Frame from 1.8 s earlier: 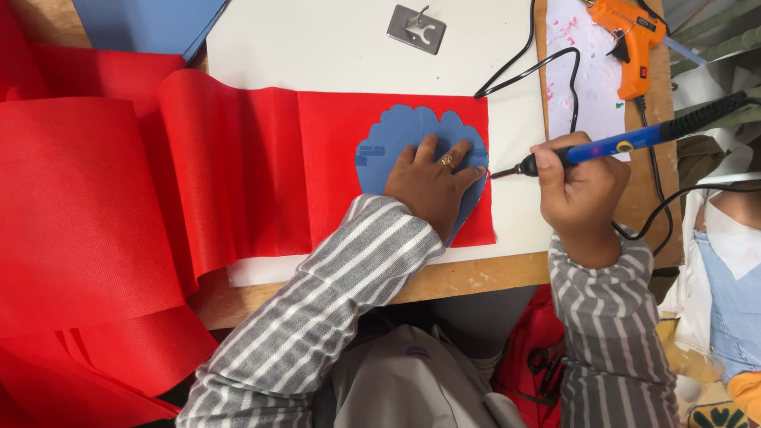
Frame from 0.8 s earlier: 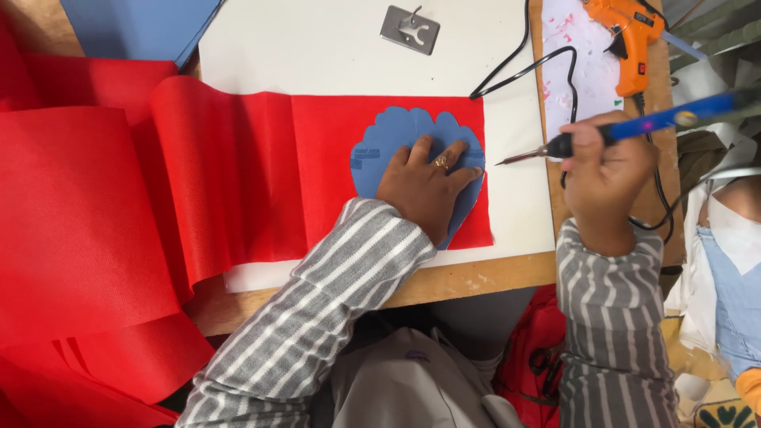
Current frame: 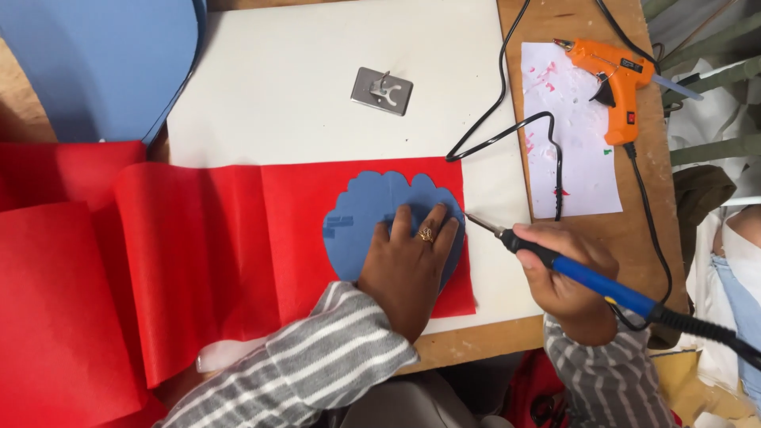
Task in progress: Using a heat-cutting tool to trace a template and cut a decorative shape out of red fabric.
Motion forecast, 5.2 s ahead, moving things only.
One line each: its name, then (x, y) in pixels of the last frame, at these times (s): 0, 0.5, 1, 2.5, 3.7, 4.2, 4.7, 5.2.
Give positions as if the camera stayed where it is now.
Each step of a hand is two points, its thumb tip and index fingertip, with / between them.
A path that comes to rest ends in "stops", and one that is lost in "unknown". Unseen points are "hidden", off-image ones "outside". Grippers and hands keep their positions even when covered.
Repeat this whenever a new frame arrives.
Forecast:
blue and black soldering iron: (585, 276) (582, 290) (575, 302) (573, 305) (573, 296) (570, 293) (562, 264) (558, 245)
right hand: (521, 251)/(522, 229) (521, 262)/(523, 236) (514, 275)/(519, 247) (513, 274)/(519, 246) (514, 268)/(522, 240) (511, 263)/(517, 236) (501, 239)/(506, 216) (494, 223)/(498, 205)

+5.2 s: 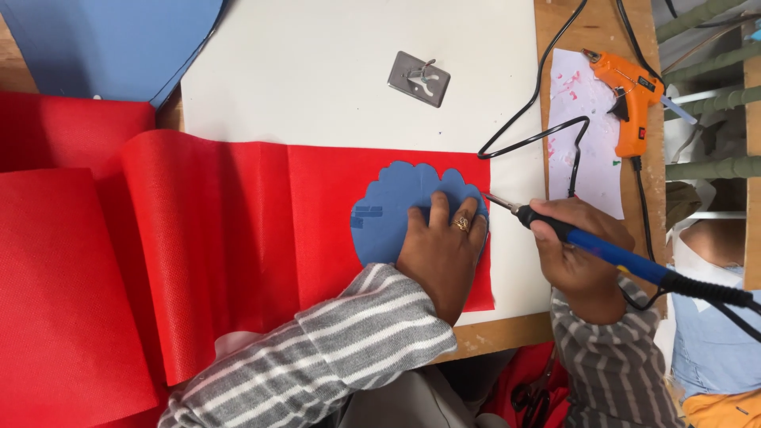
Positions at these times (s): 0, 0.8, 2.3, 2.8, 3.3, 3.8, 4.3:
blue and black soldering iron: (596, 246) (594, 202) (588, 184) (570, 174) (574, 171) stops
right hand: (534, 222)/(537, 205) (536, 187)/(531, 180) (530, 172)/(526, 171) (514, 162)/(510, 166) stops

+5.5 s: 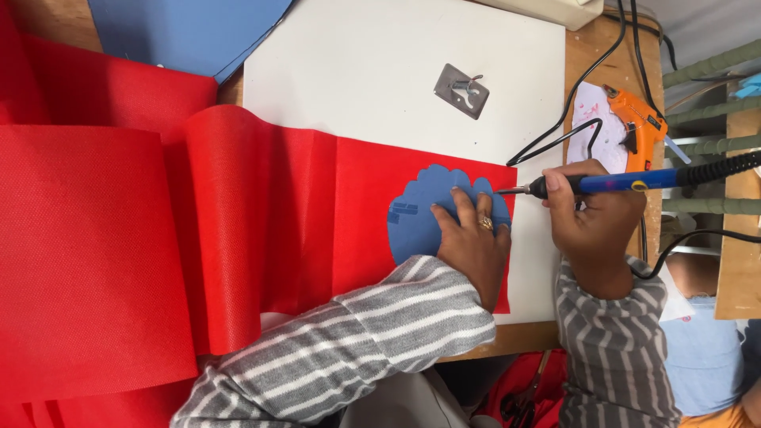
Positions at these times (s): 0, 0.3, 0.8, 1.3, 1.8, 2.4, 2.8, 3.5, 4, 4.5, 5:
blue and black soldering iron: (608, 183) (598, 167) (590, 168) (582, 165) (574, 168) (571, 166) (569, 167) (576, 159) (569, 170) (568, 169) (570, 154)
right hand: (554, 169)/(548, 183) (546, 155)/(541, 165) (539, 154)/(535, 166) (532, 154)/(527, 165) (524, 155)/(520, 169) (523, 157)/(518, 169) (520, 158)/(516, 168) (527, 150)/(524, 162) (520, 162)/(513, 175) (521, 161)/(515, 172) (521, 148)/(518, 160)

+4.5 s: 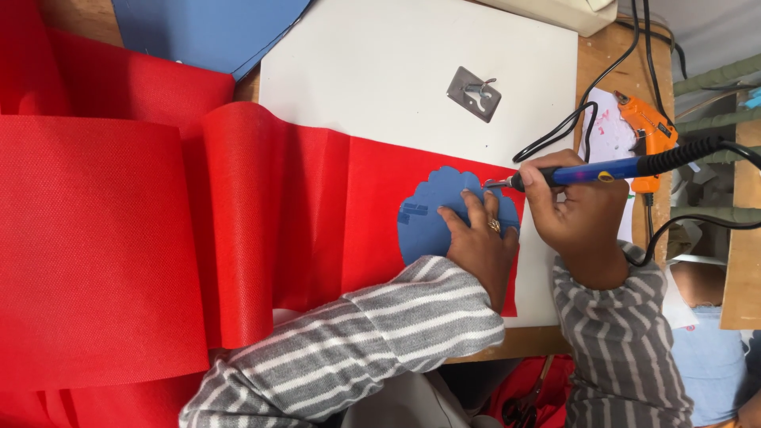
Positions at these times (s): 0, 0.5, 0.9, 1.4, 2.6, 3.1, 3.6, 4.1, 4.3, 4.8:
blue and black soldering iron: (579, 174) (582, 159) (584, 167) (580, 168) (571, 156) (561, 154) stops
left hand: (502, 261)/(506, 228) (504, 258)/(506, 229) (503, 263)/(507, 230) (505, 267)/(508, 232) (502, 251)/(499, 225) (510, 246)/(500, 219) (515, 241)/(492, 212) (513, 240)/(490, 212) (505, 255)/(507, 232) (505, 253)/(509, 233)
right hand: (533, 165)/(526, 175) (533, 151)/(529, 163) (533, 157)/(529, 166) (531, 157)/(527, 166) (519, 147)/(519, 156) (505, 147)/(507, 152) (503, 148)/(504, 152) (504, 148)/(507, 154) (516, 146)/(512, 156) (515, 147)/(511, 158)

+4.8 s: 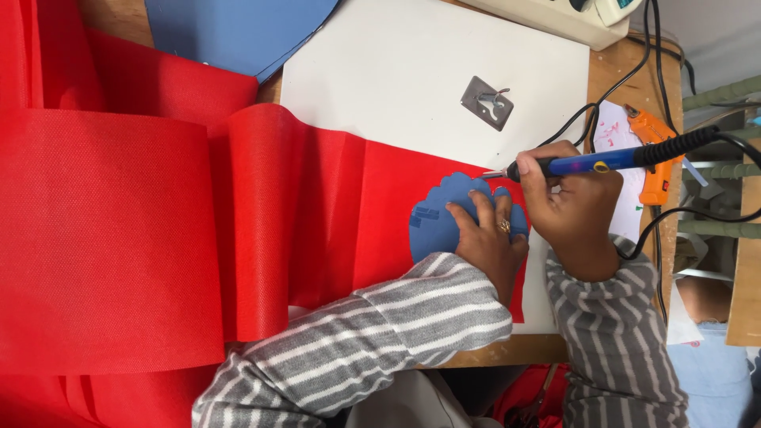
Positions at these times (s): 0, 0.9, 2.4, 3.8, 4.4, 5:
blue and black soldering iron: (575, 164) (589, 170) (568, 165) (559, 154) (565, 167) (568, 165)
left hand: (513, 258)/(517, 240) (513, 262)/(518, 240) (516, 254)/(515, 234) (482, 283)/(488, 226) (483, 308)/(492, 226) (474, 300)/(490, 225)
right hand: (528, 154)/(523, 165) (541, 158)/(537, 171) (516, 156)/(517, 163) (507, 153)/(512, 162) (515, 159)/(517, 167) (520, 156)/(519, 166)

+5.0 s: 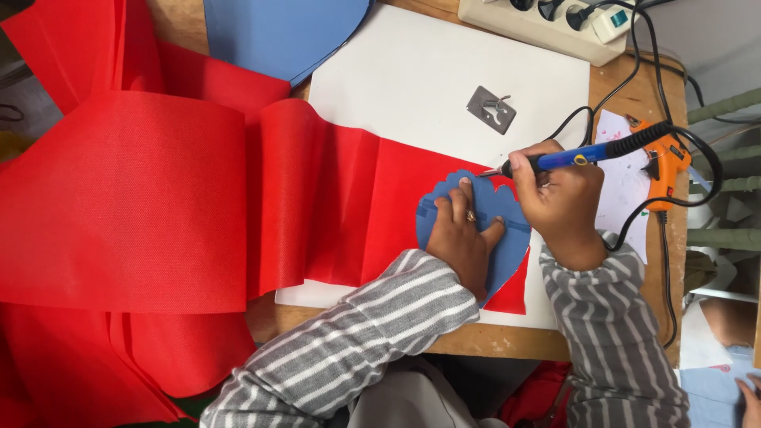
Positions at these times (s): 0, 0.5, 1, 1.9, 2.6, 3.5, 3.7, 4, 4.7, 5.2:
blue and black soldering iron: (560, 159) (537, 147) (531, 148) (535, 144) (532, 149) (528, 155) (532, 152) (524, 157) stops
left hand: (477, 293)/(494, 223) (478, 267)/(498, 221) (480, 253)/(498, 224) (477, 259)/(497, 223) (479, 255)/(497, 222) (484, 254)/(501, 222) (484, 251)/(501, 222) stops
right hand: (516, 151)/(516, 161) (489, 144)/(494, 152) (484, 144)/(490, 153) (486, 142)/(494, 150) (482, 144)/(490, 152) (483, 148)/(486, 156) (484, 148)/(488, 156) (479, 148)/(484, 159) (469, 159)/(478, 166) (470, 160)/(479, 167)

